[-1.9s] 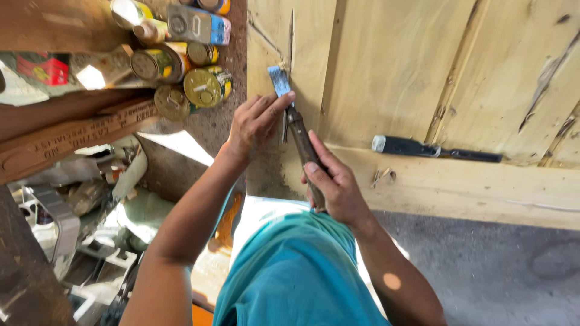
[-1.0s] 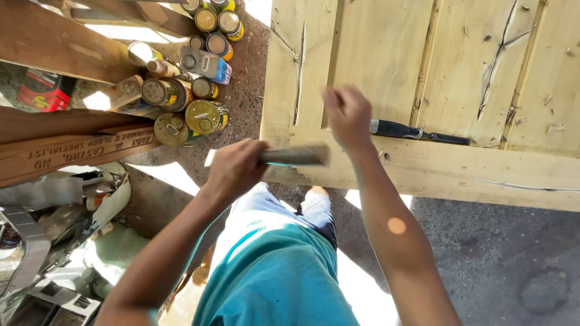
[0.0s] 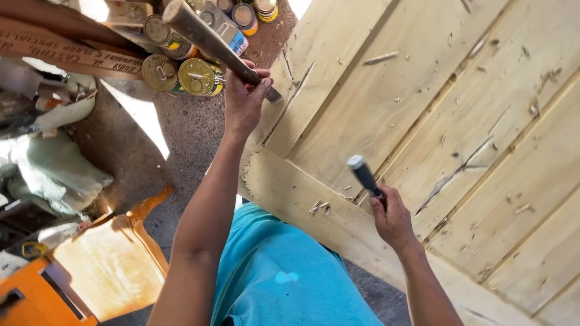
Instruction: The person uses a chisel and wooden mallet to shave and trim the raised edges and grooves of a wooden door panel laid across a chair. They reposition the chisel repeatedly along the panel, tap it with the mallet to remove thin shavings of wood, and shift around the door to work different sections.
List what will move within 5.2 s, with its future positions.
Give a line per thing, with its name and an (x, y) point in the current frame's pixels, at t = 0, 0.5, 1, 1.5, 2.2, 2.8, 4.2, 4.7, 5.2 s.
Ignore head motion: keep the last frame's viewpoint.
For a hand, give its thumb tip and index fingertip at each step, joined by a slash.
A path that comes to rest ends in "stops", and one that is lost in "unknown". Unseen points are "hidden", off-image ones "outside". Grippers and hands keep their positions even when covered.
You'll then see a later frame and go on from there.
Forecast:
wide chisel with brown wooden handle: (231, 60) (230, 67) (240, 65) (243, 65) (254, 78) (358, 144) (359, 117) (361, 116) (348, 133)
chisel with black handle and silver cap: (372, 186) (403, 118) (328, 39) (278, 32) (199, 21) (445, 150) (425, 151) (421, 143) (487, 183)
left hand: (268, 78)/(252, 61) (269, 68)/(248, 61) (278, 61)/(252, 50) (279, 54)/(257, 45) (301, 89)/(296, 72) (342, 150)/(354, 134) (368, 107)/(348, 107) (371, 108)/(352, 108) (363, 122)/(342, 122)
right hand: (372, 198)/(379, 187) (399, 141)/(410, 120) (344, 59)/(348, 37) outside (266, 6)/(254, 0) (421, 177)/(421, 167) (409, 191)/(407, 188) (412, 185)/(414, 182) (458, 219)/(446, 214)

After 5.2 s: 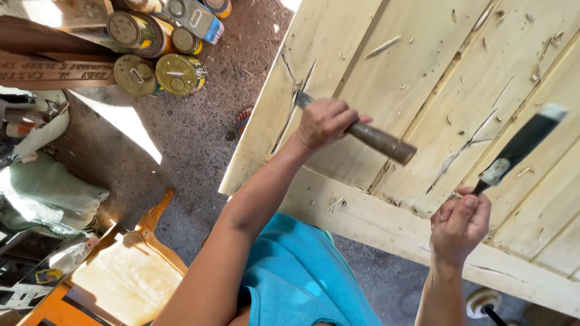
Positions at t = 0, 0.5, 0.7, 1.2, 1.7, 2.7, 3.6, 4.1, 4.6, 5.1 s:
wide chisel with brown wooden handle: (357, 129) (368, 101) (369, 94) (367, 83) (292, 55) (264, 21) (297, 97) (270, 57) (200, 88) (292, 189)
chisel with black handle and silver cap: (501, 166) (500, 164) (506, 164) (441, 104) (462, 179) (428, 193) (418, 190) (408, 192) (405, 174) (411, 161)
left hand: (371, 115)/(349, 117) (375, 92)/(355, 97) (379, 83)/(356, 90) (370, 77)/(353, 79) (302, 64)/(272, 27) (281, 26)/(269, 27) (305, 106)/(277, 65) (275, 46)/(274, 42) (211, 94)/(198, 97) (272, 182)/(292, 173)
right hand: (472, 199)/(459, 194) (476, 201)/(461, 195) (480, 201)/(466, 192) (494, 162)/(474, 156) (434, 206)/(424, 201) (403, 213)/(395, 207) (394, 207)/(387, 204) (392, 210)/(387, 206) (392, 189)/(396, 188) (314, 212)/(324, 172)

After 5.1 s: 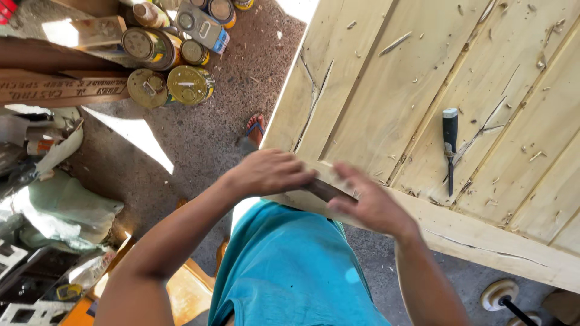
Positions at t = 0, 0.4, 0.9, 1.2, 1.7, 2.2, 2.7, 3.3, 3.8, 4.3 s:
wide chisel with brown wooden handle: (313, 186) (322, 134) (310, 114) (311, 127) (308, 125) (307, 123) (299, 91) (299, 175) (134, 207) (199, 257)
chisel with black handle and silver cap: (450, 149) (450, 149) (450, 149) (450, 149) (450, 149) (450, 149) (450, 149) (450, 149) (414, 177) (421, 222)
left hand: (293, 180)/(312, 169) (321, 124)/(334, 115) (314, 108)/(318, 97) (316, 122)/(320, 109) (314, 118)/(316, 106) (317, 121)/(318, 110) (311, 89)/(311, 77) (290, 170)/(289, 161) (146, 205)/(140, 213) (208, 257)/(202, 263)
right hand: (337, 206)/(343, 167) (324, 162)/(331, 132) (309, 138)/(316, 107) (313, 160)/(321, 131) (309, 151)/(316, 123) (304, 160)/(313, 131) (300, 127)/(304, 91) (334, 186)/(325, 174) (400, 178)/(407, 165) (386, 192)/(397, 186)

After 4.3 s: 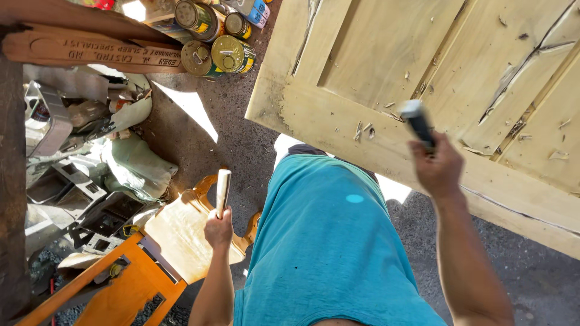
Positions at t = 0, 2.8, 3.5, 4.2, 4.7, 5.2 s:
wide chisel with brown wooden handle: (221, 204) (323, 117) (323, 153) (305, 149) (240, 172) (244, 166)
chisel with black handle and silver cap: (427, 140) hidden (457, 128) hidden hidden hidden
pale wooden panel door: (430, 81) (340, 129) (371, 100) (299, 112) stops
left hand: (228, 204)/(223, 211) (313, 47)/(307, 24) (306, 51)/(306, 11) (245, 164)/(253, 151) (238, 131)/(252, 136) (249, 132)/(259, 131)
right hand: (410, 140)/(426, 135) (315, 115)/(318, 101) (319, 148)/(321, 133) (288, 157)/(298, 148) (248, 189)/(255, 161) (240, 175)/(259, 156)

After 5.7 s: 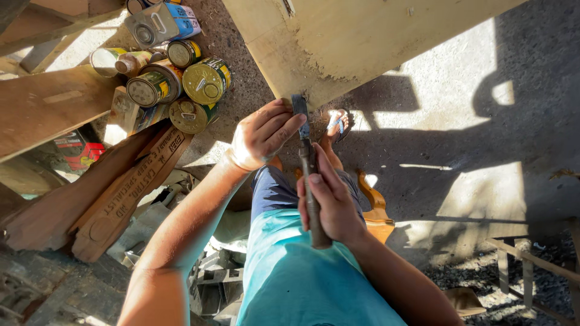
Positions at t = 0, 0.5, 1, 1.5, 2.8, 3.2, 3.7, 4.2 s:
wide chisel with brown wooden handle: (310, 168) (283, 159) (323, 179) (321, 179) (356, 152) (408, 110) (346, 191) (255, 202)
left hand: (289, 136)/(302, 115) (289, 108)/(305, 80) (307, 138)/(309, 124) (309, 147)/(312, 133) (328, 132)/(325, 110) (323, 173)/(322, 165) (354, 199)/(339, 178) (275, 203)/(261, 189)
right hand: (313, 176)/(312, 143) (300, 139)/(266, 139) (323, 180)/(335, 142) (320, 179)/(323, 144) (347, 149)/(341, 114) (362, 141)/(332, 122) outside outside

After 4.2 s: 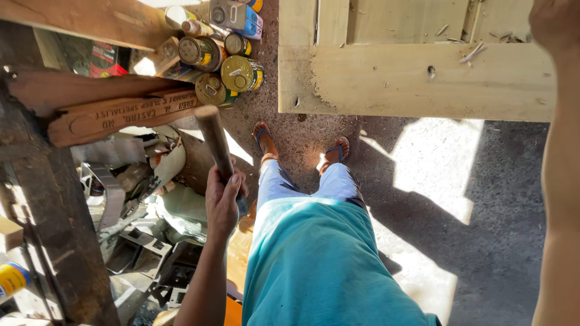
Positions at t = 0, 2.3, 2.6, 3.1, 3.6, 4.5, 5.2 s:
wide chisel with brown wooden handle: (224, 165) (291, 52) (284, 49) (295, 54) (297, 54) (297, 186) (275, 174)
chisel with black handle and silver cap: hidden (246, 2) outside hidden hidden (355, 233) (288, 251)
left hand: (238, 174)/(234, 160) (303, 85)/(302, 58) (305, 82)/(303, 64) (308, 82)/(306, 59) (313, 83)/(311, 48) (275, 181)/(297, 175) (282, 184)/(279, 166)
right hand: (519, 7)/outside (295, 38)/(311, 11) (266, 48)/(284, 18) unknown

